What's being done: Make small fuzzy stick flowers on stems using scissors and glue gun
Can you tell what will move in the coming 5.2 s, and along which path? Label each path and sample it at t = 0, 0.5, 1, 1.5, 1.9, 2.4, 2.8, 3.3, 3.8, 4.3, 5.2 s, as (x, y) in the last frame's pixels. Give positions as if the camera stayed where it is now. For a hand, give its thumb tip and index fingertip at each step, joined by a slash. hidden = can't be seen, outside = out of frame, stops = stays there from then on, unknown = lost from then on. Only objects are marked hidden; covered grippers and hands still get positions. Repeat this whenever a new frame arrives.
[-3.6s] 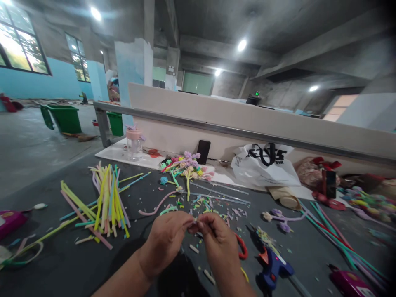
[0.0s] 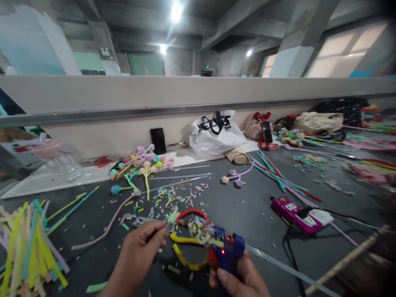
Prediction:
green fuzzy stem with flower bud: (170, 223) (171, 225) (170, 224) (169, 226) (169, 227) (168, 226) (165, 228) (163, 225) (151, 213) (147, 216) (171, 238)
blue hot glue gun: (224, 246) (223, 248) (222, 251) (219, 249) (218, 249) (217, 248) (232, 228) (230, 222) (224, 231) stops
short lavender fuzzy stick piece: hidden hidden outside outside outside outside outside outside outside (154, 285) (177, 236)
left hand: (167, 230)/(169, 226) (166, 233)/(174, 226) (164, 233)/(173, 228) (164, 232)/(173, 226) (164, 232)/(174, 225) (165, 233)/(174, 227) (164, 232)/(165, 228) (162, 231)/(162, 227) (147, 221)/(150, 217) (144, 222)/(150, 217) (167, 244)/(175, 241)

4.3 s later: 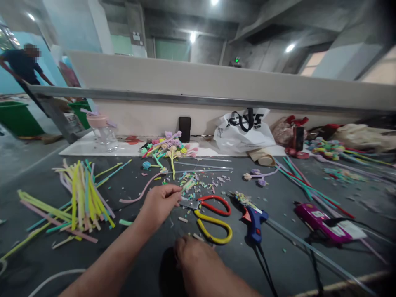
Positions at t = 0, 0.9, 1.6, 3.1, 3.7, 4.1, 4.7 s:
green fuzzy stem with flower bud: (183, 190) (204, 212) (204, 213) (202, 212) (202, 213) (201, 214) (199, 209)
short lavender fuzzy stick piece: (194, 241) (221, 207) (213, 208) (208, 209) (208, 210) (207, 211) (206, 206)
left hand: (182, 193)/(184, 192) (201, 216)/(206, 216) (199, 218)/(206, 220) (203, 212)/(200, 221) (203, 213)/(200, 221) (203, 214)/(200, 223) (197, 211)/(197, 211)
right hand: (187, 267)/(178, 261) (224, 203)/(228, 209) (216, 205)/(221, 212) (210, 208)/(214, 212) (212, 212)/(210, 209) (211, 212)/(211, 212) (217, 207)/(216, 204)

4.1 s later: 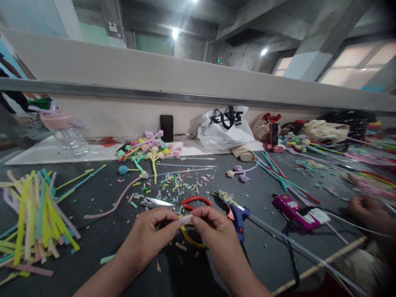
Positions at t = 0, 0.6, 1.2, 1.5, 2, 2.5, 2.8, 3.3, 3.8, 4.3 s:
green fuzzy stem with flower bud: (181, 221) (179, 215) (181, 225) (182, 226) (182, 221) (174, 193) (189, 192) (190, 194) (176, 196) (186, 214)
short lavender fuzzy stick piece: (186, 219) (186, 213) (189, 222) (189, 224) (189, 219) (167, 172) (183, 177) (188, 179) (178, 185) (187, 204)
left hand: (182, 221)/(180, 231) (176, 219)/(178, 218) (176, 230)/(184, 227) (176, 230)/(184, 229) (177, 224)/(182, 223) (178, 187)/(183, 187) (194, 195)/(203, 194) (193, 194)/(192, 199) (179, 206)/(178, 207) (191, 220)/(185, 228)
right hand: (191, 217)/(192, 217) (198, 212)/(197, 207) (195, 228)/(192, 222) (196, 227)/(192, 225) (197, 228)/(198, 205) (185, 209)/(184, 203) (188, 205)/(187, 217) (186, 210)/(180, 208) (254, 243)/(246, 242) (242, 224)/(244, 225)

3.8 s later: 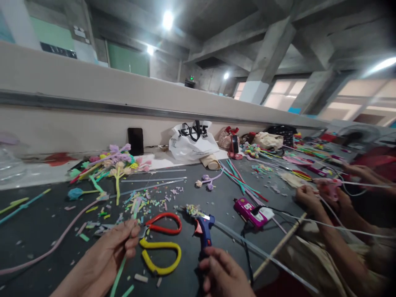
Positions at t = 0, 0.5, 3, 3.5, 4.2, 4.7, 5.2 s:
green fuzzy stem with flower bud: (134, 217) (145, 235) (146, 237) (147, 236) (133, 227) (87, 202) (63, 219)
blue hot glue gun: (204, 224) (203, 225) hidden hidden (211, 232) (202, 224) (191, 229)
short lavender fuzzy stick piece: (138, 204) (147, 223) (154, 222) (155, 222) (135, 214) (90, 188) (69, 205)
left hand: (138, 227)/(136, 229) (149, 241)/(143, 252) (148, 240)/(142, 249) (148, 240)/(143, 251) (134, 231)/(129, 241) (86, 212)/(81, 218) (67, 227)/(56, 237)
right hand: (214, 250)/(209, 250) (205, 233)/(207, 233) unknown

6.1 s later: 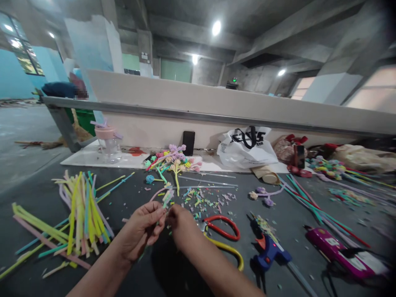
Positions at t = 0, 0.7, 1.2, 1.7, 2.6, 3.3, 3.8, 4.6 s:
green fuzzy stem with flower bud: (165, 205) (183, 228) (185, 232) (185, 233) (184, 234) (184, 233) (182, 229) (177, 222)
short lavender fuzzy stick piece: (168, 196) (190, 217) hidden hidden hidden hidden hidden (180, 209)
short mint green fuzzy stick piece: hidden (203, 229) (192, 225) (190, 226) (189, 226) (189, 226) (189, 220) (177, 213)
left hand: (166, 210)/(160, 219) (184, 231)/(177, 238) (187, 234)/(180, 241) (187, 236)/(180, 241) (186, 237)/(179, 242) (185, 235)/(179, 242) (184, 231)/(178, 238) (180, 226)/(177, 229)

